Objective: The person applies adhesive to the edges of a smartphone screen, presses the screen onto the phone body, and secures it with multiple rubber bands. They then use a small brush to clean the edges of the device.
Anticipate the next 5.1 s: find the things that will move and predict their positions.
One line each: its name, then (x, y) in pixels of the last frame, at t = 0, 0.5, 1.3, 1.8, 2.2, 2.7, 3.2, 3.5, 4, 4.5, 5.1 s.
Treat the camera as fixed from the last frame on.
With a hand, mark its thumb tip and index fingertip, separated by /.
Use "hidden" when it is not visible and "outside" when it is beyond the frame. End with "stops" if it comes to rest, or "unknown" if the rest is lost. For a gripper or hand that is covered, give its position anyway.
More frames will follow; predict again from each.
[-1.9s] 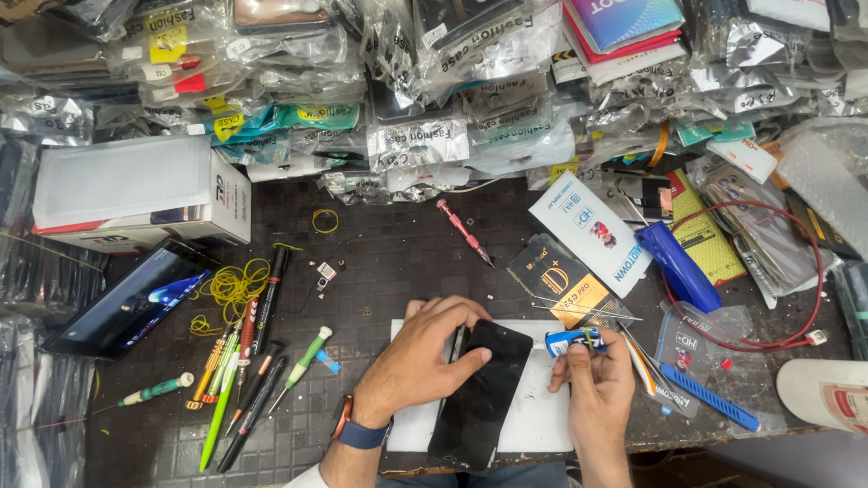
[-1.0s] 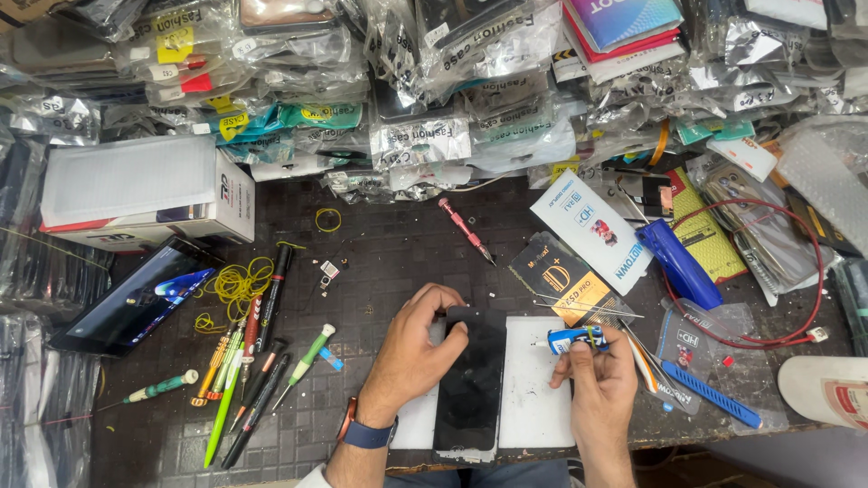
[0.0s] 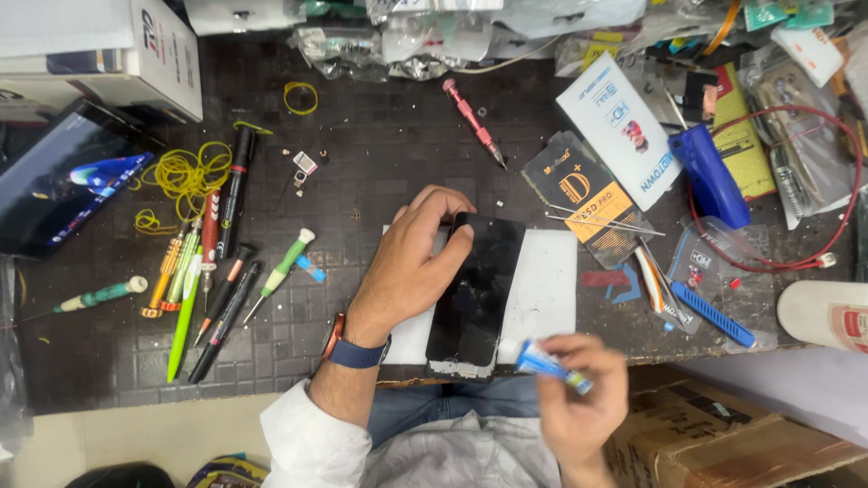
black smartphone screen: (476, 289) (481, 284) (482, 284) (483, 287) (483, 290) (479, 294) (472, 298) (469, 300) (462, 300) (457, 306) (452, 311)
smartphone body frame: (472, 300) (476, 294) (477, 295) (477, 298) (477, 301) (473, 305) (466, 309) (464, 311) (458, 311) (452, 317) (448, 322)
blue and white glue tube: (549, 366) (473, 393) (473, 390) (474, 394) (475, 397) (479, 404) (480, 408) (483, 411) (490, 413) (493, 419) (499, 424)
left hand: (467, 230)/(466, 213) (471, 226)/(471, 212) (471, 228)/(471, 214) (473, 230)/(472, 218) (472, 233)/(471, 221) (468, 238)/(468, 224) (459, 242)/(459, 226) (457, 245)/(458, 228) (451, 244)/(451, 229) (444, 248)/(444, 236) (437, 254)/(437, 241)
right hand: (543, 360)/(569, 358) (476, 390)/(495, 389) (472, 390)/(489, 386) (472, 393)/(491, 389) (476, 394)/(492, 390) (482, 397)/(495, 397) (487, 405)/(495, 401) (485, 406)/(499, 404) (497, 408)/(505, 405) (502, 413)/(508, 409) (507, 421)/(514, 415)

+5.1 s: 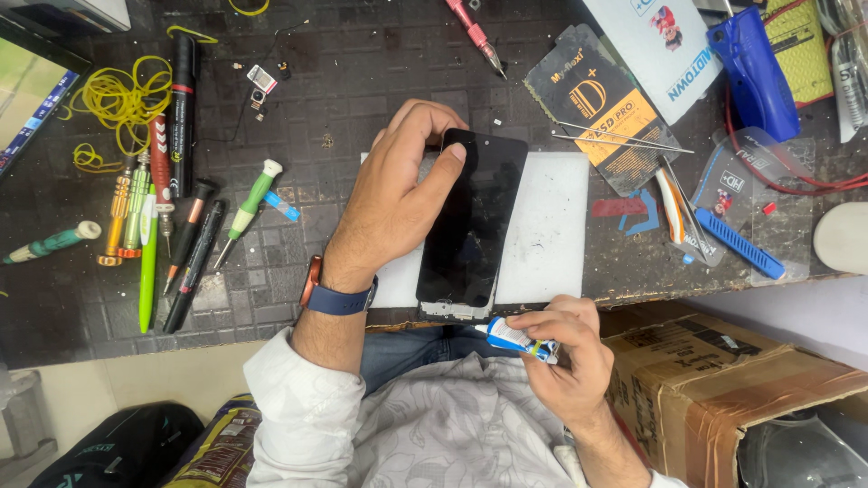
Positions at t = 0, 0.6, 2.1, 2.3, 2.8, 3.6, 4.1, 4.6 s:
black smartphone screen: (473, 217) (470, 219) (459, 232) (458, 234) (454, 238) (462, 241) (485, 248) (505, 238)
smartphone body frame: (468, 229) (465, 233) (453, 247) (452, 249) (449, 253) (451, 249) (479, 252) (500, 244)
blue and white glue tube: (519, 340) (529, 339) (527, 337) (527, 337) (525, 333) (535, 316) (615, 326) (542, 328)
left hand: (456, 149)/(456, 137) (456, 151)/(455, 143) (443, 167)/(442, 158) (441, 169)/(441, 161) (437, 173)/(437, 165) (450, 178)/(446, 157) (483, 183)/(475, 161) (490, 171)/(486, 155)
right hand: (527, 338)/(537, 330) (535, 342)/(550, 330) (533, 335)/(550, 328) (533, 333)/(549, 327) (526, 328)/(546, 325) (536, 317)/(560, 312) (629, 334)/(624, 315) (469, 355)/(554, 276)

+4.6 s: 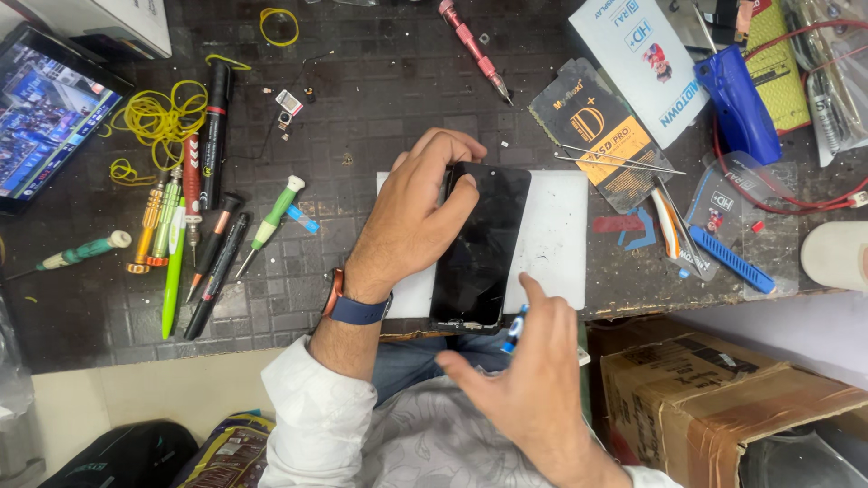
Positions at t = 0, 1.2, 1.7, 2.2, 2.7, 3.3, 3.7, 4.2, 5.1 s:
black smartphone screen: (481, 244) (516, 238) (525, 232) (530, 225) (527, 237) (510, 235) (503, 240) (502, 241) (514, 236)
smartphone body frame: (476, 249) (521, 239) (533, 233) (545, 224) (537, 236) (519, 234) (503, 250) stops
blue and white glue tube: (517, 329) (552, 295) (565, 291) (591, 270) (588, 225) (575, 222) (608, 238) (522, 327) (476, 299)
white foam pad: (481, 243) (481, 243) (481, 243) (481, 243) (522, 214) (492, 228) stops
left hand: (467, 183)/(464, 169) (495, 182)/(485, 172) (497, 179)/(484, 171) (494, 199)/(482, 191) (479, 262)/(465, 257) (445, 216)/(444, 221) (439, 215)/(436, 222) (440, 216)/(435, 204) (441, 222)/(435, 185)
right hand: (449, 355)/(528, 281) (486, 329)/(561, 256) (503, 325)/(570, 249) (545, 316)/(589, 226) (593, 282)/(567, 199) (575, 277)/(553, 193) (601, 273)/(594, 217) (507, 339)/(546, 325) (487, 303)/(506, 301)

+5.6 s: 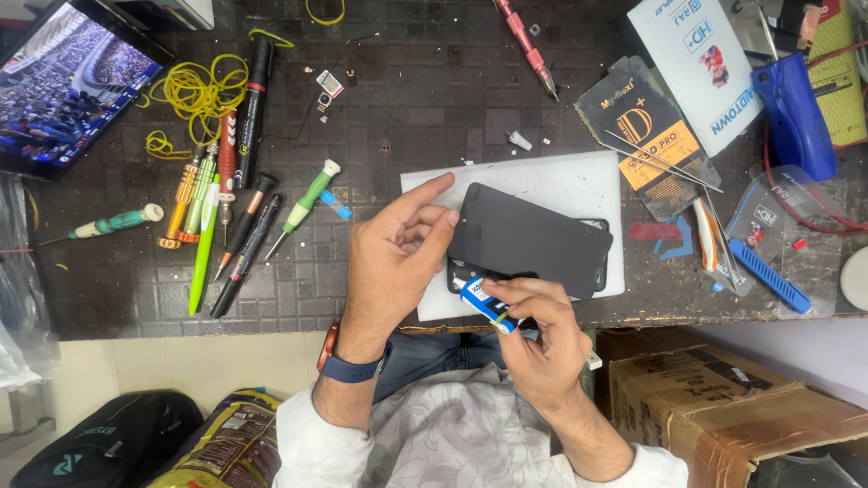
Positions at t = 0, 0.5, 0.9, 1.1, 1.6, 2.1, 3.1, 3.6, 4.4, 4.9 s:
black smartphone screen: (530, 240) (531, 237) (530, 235) (529, 234) (524, 234) (517, 235) (506, 240) (500, 242) (494, 240) (491, 239)
blue and white glue tube: (486, 304) (487, 303) (488, 302) (488, 301) (488, 301) (493, 301) (498, 308) (500, 308) (510, 309) (517, 307)
left hand: (454, 219)/(449, 175) (455, 218)/(449, 174) (454, 216)/(446, 171) (452, 216)/(445, 172) (449, 215)/(440, 170) (448, 220)/(432, 170) (435, 218)/(429, 186) (429, 218)/(424, 186) (420, 216)/(416, 184) (418, 213)/(413, 183)
right hand: (498, 306)/(517, 307) (497, 302)/(518, 305) (502, 302)/(521, 303) (504, 301)/(523, 301) (502, 302)/(521, 299) (503, 304)/(526, 300) (509, 309)/(533, 305) (510, 309)/(533, 307) (519, 310)/(545, 309) (525, 311)/(552, 306)

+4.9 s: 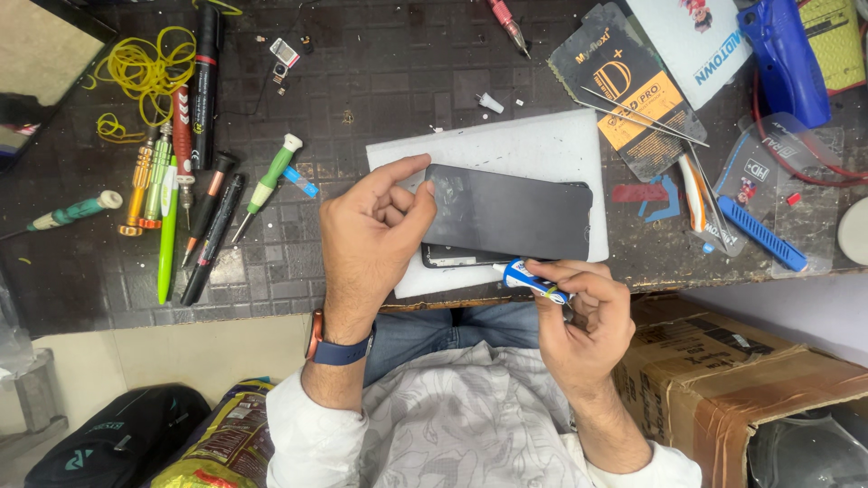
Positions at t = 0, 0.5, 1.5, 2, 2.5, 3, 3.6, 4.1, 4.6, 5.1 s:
blue and white glue tube: (534, 282) (545, 281) (557, 280) (560, 283) (543, 284) (552, 283) (560, 280) (570, 278) (574, 278) (583, 277)
left hand: (430, 189)/(424, 158) (427, 190)/(422, 159) (421, 188)/(420, 164) (418, 185)/(421, 167) (417, 185)/(420, 165) (415, 186)/(419, 165) stops
right hand: (542, 286)/(571, 279) (552, 284)/(582, 278) (564, 284)/(599, 279) (561, 282)/(600, 282) (545, 287)/(582, 286) (555, 283)/(591, 283) (565, 280)/(600, 279) (572, 278)/(610, 277) (578, 278)/(618, 275) (585, 277)/(627, 277)

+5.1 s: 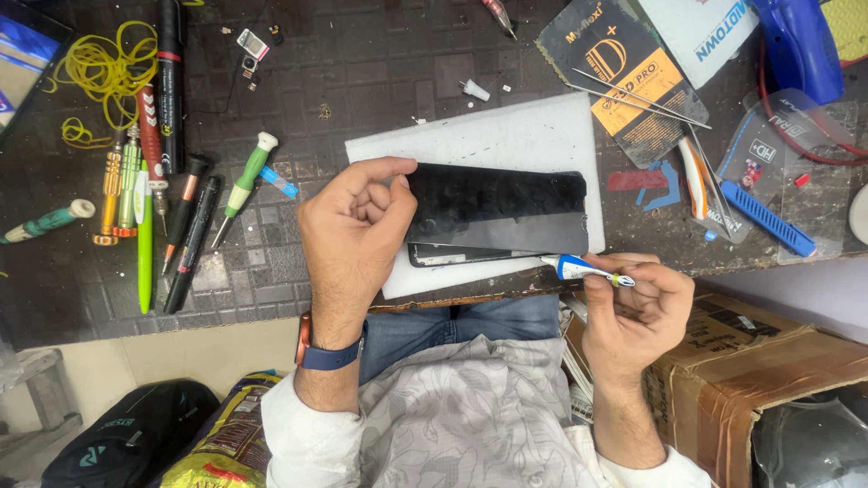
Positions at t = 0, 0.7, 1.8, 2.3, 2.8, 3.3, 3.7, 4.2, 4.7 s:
blue and white glue tube: (591, 271) (597, 271) (609, 273) (614, 273) (619, 271) (622, 270) (628, 268) stops
right hand: (593, 271)/(638, 269) (599, 271)/(643, 269) (609, 271)/(654, 271) (614, 272)/(654, 277) (618, 272)/(659, 277) (623, 270)/(662, 275) (629, 268)/(668, 270) stops

